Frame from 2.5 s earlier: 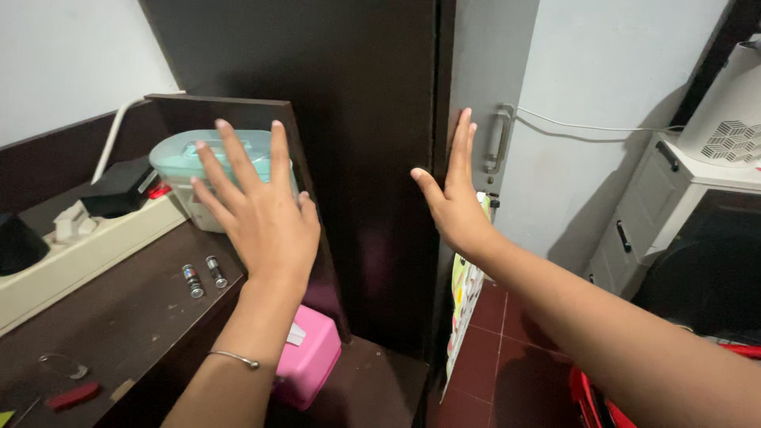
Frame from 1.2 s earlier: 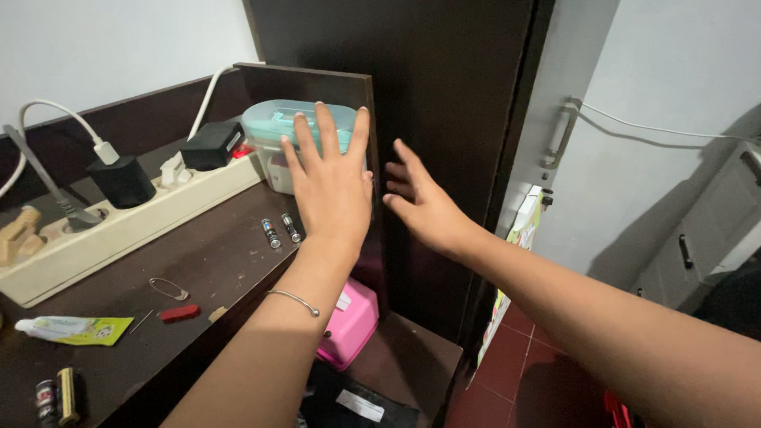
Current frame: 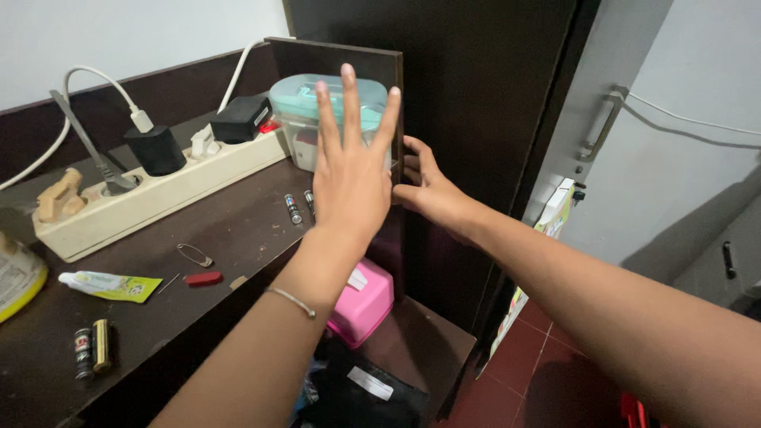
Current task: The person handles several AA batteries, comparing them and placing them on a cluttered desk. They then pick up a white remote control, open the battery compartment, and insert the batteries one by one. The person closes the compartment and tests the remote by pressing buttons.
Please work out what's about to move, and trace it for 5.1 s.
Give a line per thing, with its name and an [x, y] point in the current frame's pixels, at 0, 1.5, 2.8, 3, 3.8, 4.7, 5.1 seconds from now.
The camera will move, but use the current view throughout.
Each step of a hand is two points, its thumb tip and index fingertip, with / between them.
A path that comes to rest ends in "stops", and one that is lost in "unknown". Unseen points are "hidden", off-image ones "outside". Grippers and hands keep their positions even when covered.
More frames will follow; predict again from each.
left hand: [374, 169]/[398, 86] [348, 388]/[327, 320] [313, 378]/[305, 330] [312, 381]/[305, 329] [292, 415]/[239, 378] outside outside/[176, 419]
right hand: [391, 191]/[405, 138] [383, 311]/[353, 267] [395, 314]/[362, 273] [416, 351]/[385, 300] [427, 378]/[398, 346] [354, 426]/[318, 369] outside/[240, 404]

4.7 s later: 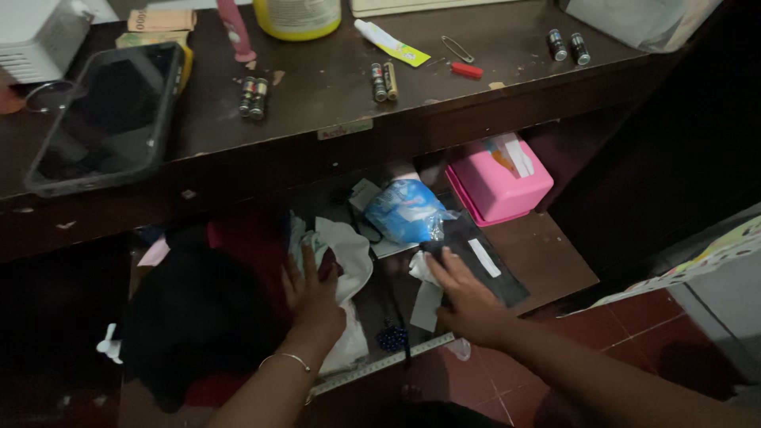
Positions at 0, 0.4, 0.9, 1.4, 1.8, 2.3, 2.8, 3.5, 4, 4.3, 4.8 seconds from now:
left hand: [338, 311]/[332, 261] [327, 271]/[332, 218] [248, 282]/[216, 241] [248, 292]/[221, 249] [251, 302]/[199, 249] outside [88, 212]/[24, 129] [85, 220]/[28, 128] [57, 231]/[45, 129] [38, 227]/[43, 121] [35, 224]/[43, 122]
right hand: [437, 315]/[431, 255] [375, 301]/[366, 240] [273, 328]/[259, 246] [268, 302]/[266, 238] [252, 302]/[229, 257] [248, 323]/[225, 269] [231, 315]/[215, 264] outside [275, 33]/outside [271, 35]/outside [345, 5]/outside

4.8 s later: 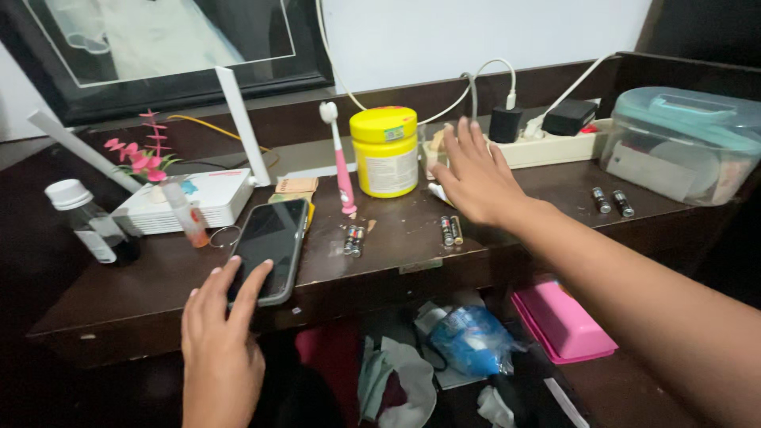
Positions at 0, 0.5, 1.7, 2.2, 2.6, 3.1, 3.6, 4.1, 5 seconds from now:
left hand: [238, 331]/[263, 263] [238, 331]/[262, 258] [121, 222]/[108, 178] [119, 234]/[122, 185] [61, 239]/[56, 137] outside outside outside outside
right hand: [433, 167]/[450, 123] [456, 179]/[457, 168] [308, 162]/[292, 108] [190, 256]/[161, 190] [177, 254]/[151, 192] [178, 254]/[142, 193] [80, 292]/[17, 213] outside outside

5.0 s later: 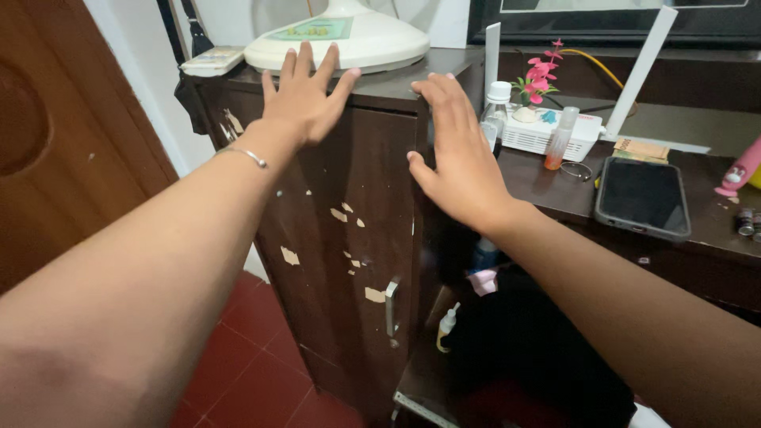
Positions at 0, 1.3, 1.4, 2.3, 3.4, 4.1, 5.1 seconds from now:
white Panasonic remote control: [214, 61] [214, 61] [214, 61] [214, 61] [193, 80] [251, 153] [305, 166]
left hand: [355, 77]/[330, 44] [350, 81]/[333, 47] [344, 85]/[326, 52] [293, 116]/[278, 66] [181, 103]/[151, 78] [246, 221]/[187, 162] [255, 175]/[241, 113]
right hand: [412, 154]/[421, 84] [407, 150]/[420, 86] [401, 146]/[412, 83] [385, 149]/[424, 84] [261, 176]/[248, 117] [228, 154]/[231, 147] [291, 150]/[291, 144]

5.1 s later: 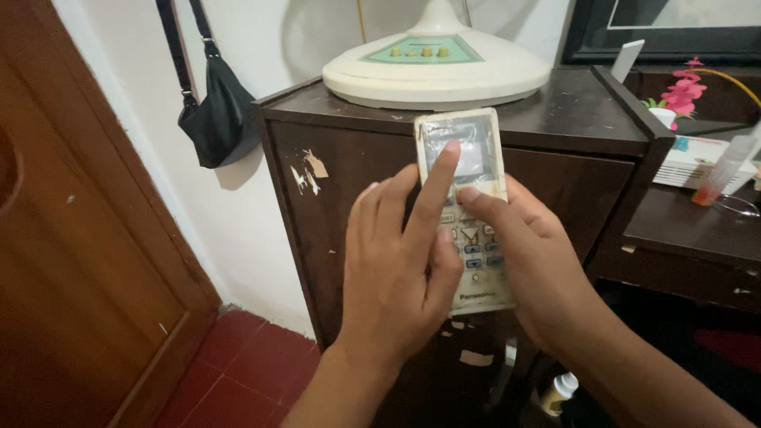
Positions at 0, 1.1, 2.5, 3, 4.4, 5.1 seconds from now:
white Panasonic remote control: [465, 212] [211, 231] outside outside outside outside
left hand: [444, 235]/[445, 150] [183, 278]/[127, 215] outside outside outside outside
right hand: [469, 194]/[446, 183] [200, 218]/[181, 197] outside outside outside outside

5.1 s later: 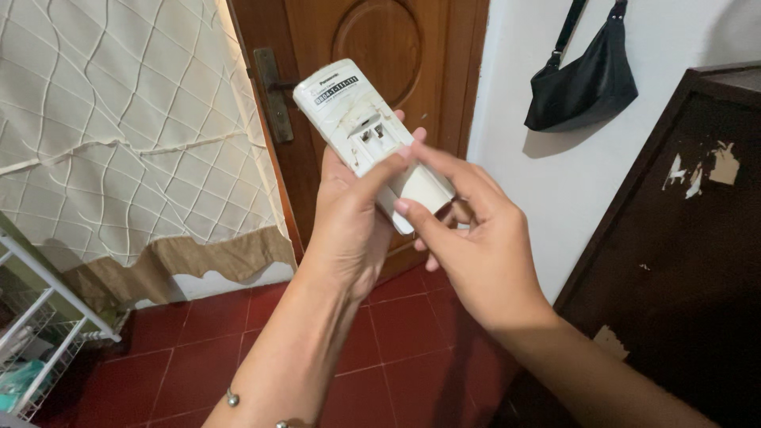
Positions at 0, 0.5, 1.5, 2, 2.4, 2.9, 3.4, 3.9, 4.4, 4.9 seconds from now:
white Panasonic remote control: [370, 143] [360, 148] [386, 154] [395, 158] [398, 159] [449, 155] [667, 145] outside hidden hidden
off-white battery cover: [424, 190] [441, 191] [501, 212] [446, 249] [452, 250] [498, 251] outside outside hidden hidden
left hand: [400, 153]/[373, 113] [338, 145]/[366, 107] [370, 166]/[394, 113] [373, 165]/[412, 124] [379, 167]/[414, 124] [427, 159]/[468, 117] [652, 143]/[718, 98] outside unknown
right hand: [402, 210]/[413, 146] [446, 222]/[449, 163] [506, 222]/[505, 179] [448, 281]/[418, 190] [457, 286]/[429, 185] [497, 284]/[470, 189] [716, 273]/outside outside unknown

